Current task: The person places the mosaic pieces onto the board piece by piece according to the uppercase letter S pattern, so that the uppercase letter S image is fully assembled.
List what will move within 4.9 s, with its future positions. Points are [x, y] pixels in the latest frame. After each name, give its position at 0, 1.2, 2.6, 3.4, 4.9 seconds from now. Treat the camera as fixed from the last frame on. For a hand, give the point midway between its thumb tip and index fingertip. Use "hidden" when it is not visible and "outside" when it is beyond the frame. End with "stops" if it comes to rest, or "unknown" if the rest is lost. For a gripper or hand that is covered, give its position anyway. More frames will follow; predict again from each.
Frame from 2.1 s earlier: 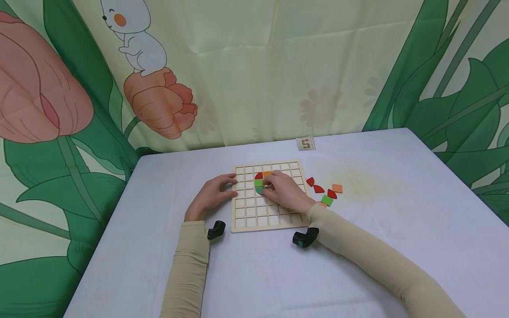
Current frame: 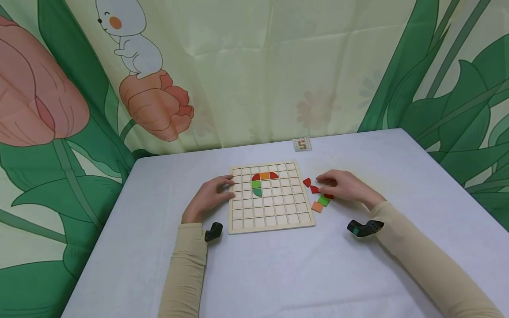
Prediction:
orange square tile: hidden [337, 190] [329, 183] [276, 190] [267, 192]
right hand: [321, 185] [336, 193] [329, 183] [276, 192] [268, 193]

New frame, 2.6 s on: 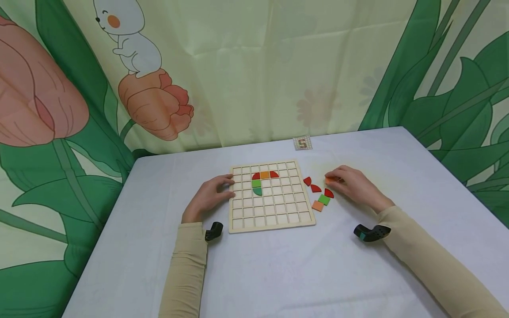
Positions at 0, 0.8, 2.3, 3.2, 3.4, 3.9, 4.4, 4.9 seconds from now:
orange square tile: [329, 182] [276, 189] [267, 191] stops
right hand: [330, 182] [276, 191] [268, 192] [289, 181] [309, 177] [317, 179] [310, 181] [317, 180]

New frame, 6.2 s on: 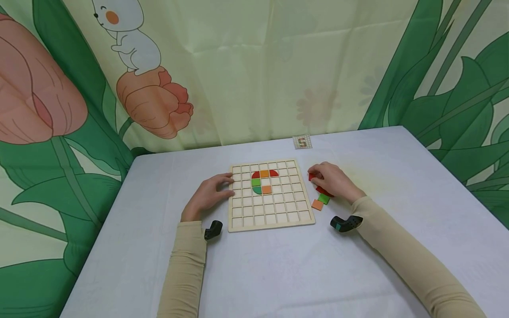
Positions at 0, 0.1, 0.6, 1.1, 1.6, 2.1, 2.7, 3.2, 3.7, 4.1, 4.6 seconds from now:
red quarter-circle tile: [312, 176] [309, 175] [285, 185] [275, 188] stops
right hand: [313, 177] [311, 176] [286, 186] [278, 189] [278, 190] [279, 188] [328, 184] [341, 198] [329, 198] [323, 202] [325, 191]

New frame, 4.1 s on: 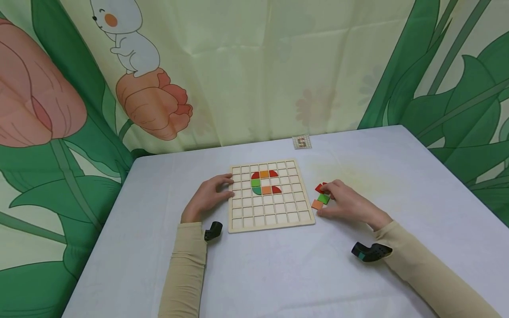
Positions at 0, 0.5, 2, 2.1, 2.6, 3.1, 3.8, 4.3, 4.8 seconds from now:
green square tile: [324, 199] [324, 190] [311, 186] [307, 187] [288, 195] [278, 198] stops
right hand: [323, 202] [325, 192] [313, 186] [309, 188] [290, 196] [280, 200] [280, 199] [283, 197] [318, 185]

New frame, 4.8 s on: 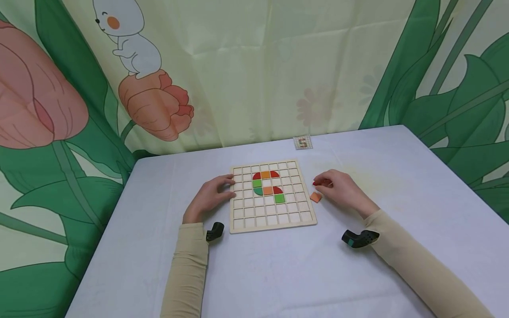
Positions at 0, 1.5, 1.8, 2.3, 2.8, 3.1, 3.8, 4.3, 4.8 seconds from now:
red quarter-circle tile: hidden [327, 176] [327, 176] [328, 174] [320, 175] [304, 183] [281, 208] stops
right hand: [319, 185] [328, 178] [328, 179] [328, 177] [320, 177] [305, 187] [284, 211] stops

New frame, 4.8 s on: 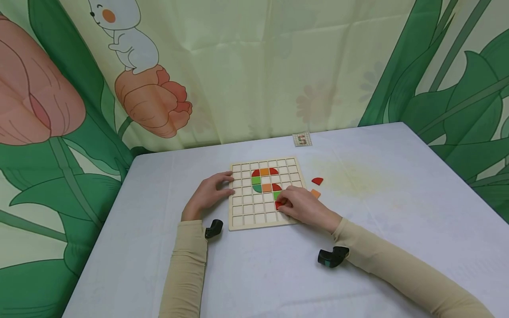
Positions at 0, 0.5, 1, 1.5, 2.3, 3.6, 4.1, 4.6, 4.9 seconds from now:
right hand: [281, 207] [281, 207] [282, 210] [280, 209] [279, 208] [329, 189] [319, 196] [319, 196] [326, 194]

